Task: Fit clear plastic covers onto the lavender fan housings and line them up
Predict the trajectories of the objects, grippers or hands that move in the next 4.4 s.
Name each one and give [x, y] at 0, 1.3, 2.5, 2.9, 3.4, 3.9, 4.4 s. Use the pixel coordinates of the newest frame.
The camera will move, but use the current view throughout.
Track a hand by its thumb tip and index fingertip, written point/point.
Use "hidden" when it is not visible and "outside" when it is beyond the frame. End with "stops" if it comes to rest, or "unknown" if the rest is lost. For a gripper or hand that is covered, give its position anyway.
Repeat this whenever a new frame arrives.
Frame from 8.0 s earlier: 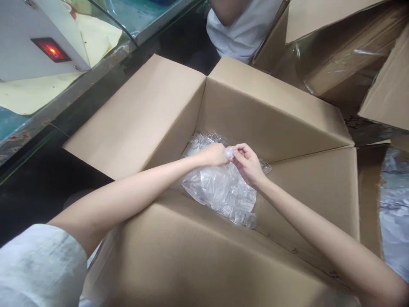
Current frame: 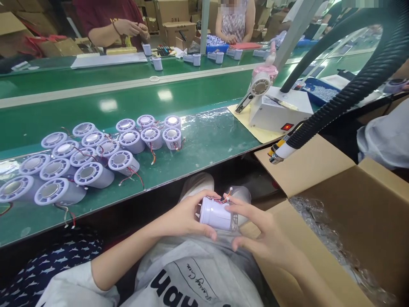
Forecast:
lavender fan housing: [215, 213] [216, 222] [218, 225] [215, 228] [214, 230] [212, 233] [210, 230]
clear plastic cover: [229, 216] [228, 224] [229, 228] [226, 232] [224, 233] [222, 235] [220, 233]
left hand: [220, 244]/[222, 201] [211, 254]/[223, 198] [212, 260]/[223, 201] [210, 264]/[223, 202] [208, 261]/[223, 206] [208, 262]/[222, 214] [210, 246]/[215, 207]
right hand: [228, 236]/[225, 209] [232, 243]/[230, 210] [233, 249]/[231, 212] [233, 249]/[229, 213] [239, 231]/[230, 222] [233, 211]/[221, 238] [227, 250]/[227, 219]

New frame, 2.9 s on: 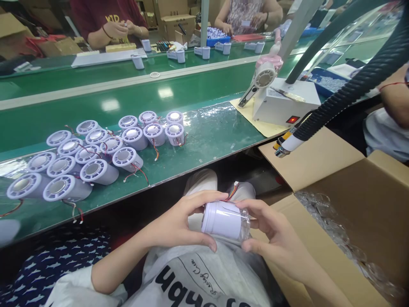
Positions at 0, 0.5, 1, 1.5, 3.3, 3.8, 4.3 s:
lavender fan housing: [221, 221] [220, 223] [218, 226] [216, 223] hidden [142, 85] [142, 85]
clear plastic cover: [233, 224] [231, 226] [228, 228] [226, 226] hidden [143, 88] [143, 88]
lavender fan housing: [175, 134] [175, 134] [175, 134] [175, 134] [175, 134] [175, 136] [214, 182]
left hand: [216, 257]/[228, 196] [215, 254]/[229, 200] [214, 255]/[227, 208] [216, 239]/[220, 201] unknown
right hand: [240, 241]/[235, 207] [246, 224]/[235, 215] [238, 204]/[226, 232] [233, 243]/[232, 213] unknown

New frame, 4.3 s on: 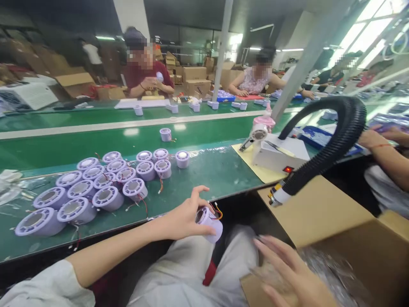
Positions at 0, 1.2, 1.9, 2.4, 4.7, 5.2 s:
lavender fan housing: [210, 224] [222, 257] [225, 267] [225, 270] [186, 131] [183, 137]
clear plastic cover: [272, 275] [234, 260] [231, 268] [232, 271] [186, 133] [183, 139]
left hand: [215, 234]/[213, 203] [220, 269]/[225, 233] [214, 304]/[231, 243] [211, 304]/[230, 246] [193, 133]/[189, 131] [197, 163]/[185, 161]
right hand: [263, 275]/[252, 245] [232, 281]/[228, 254] [239, 292]/[235, 255] [241, 268]/[234, 257] unknown

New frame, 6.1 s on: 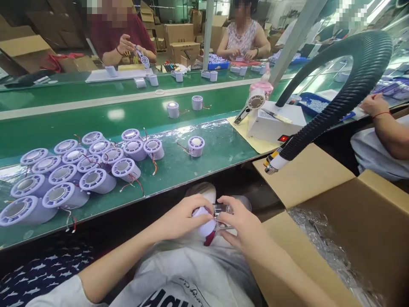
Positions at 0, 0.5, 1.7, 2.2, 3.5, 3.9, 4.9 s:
lavender fan housing: [204, 222] [216, 221] [256, 183] [254, 199] [243, 226] [242, 211] [236, 216]
clear plastic cover: [223, 217] [228, 222] [262, 189] [262, 202] [252, 230] [269, 226] hidden
left hand: [213, 218]/[214, 216] [217, 241]/[223, 205] [262, 182]/[260, 173] [252, 212]/[257, 184] [237, 247]/[249, 204] [241, 227]/[247, 199] [249, 209]/[249, 208]
right hand: [222, 227]/[216, 223] [229, 224]/[228, 222] [264, 193]/[265, 186] [262, 214]/[266, 199] [263, 223]/[253, 221] [280, 228]/[275, 216] outside

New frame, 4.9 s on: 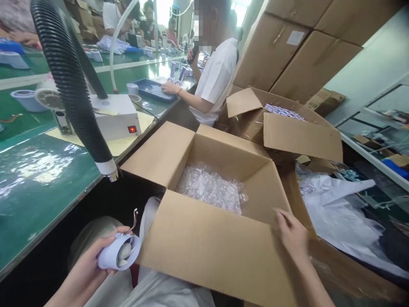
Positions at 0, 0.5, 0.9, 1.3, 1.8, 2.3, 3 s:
lavender fan housing: [120, 252] [101, 251] [82, 275] [81, 299] [79, 298] [70, 306] outside
clear plastic cover: hidden hidden hidden [115, 243] [90, 284] [90, 291] outside
left hand: [123, 235]/[129, 230] [97, 228]/[111, 229] [72, 246]/[96, 244] [90, 270]/[100, 268] outside/[96, 259] outside/[74, 268] outside/[72, 282]

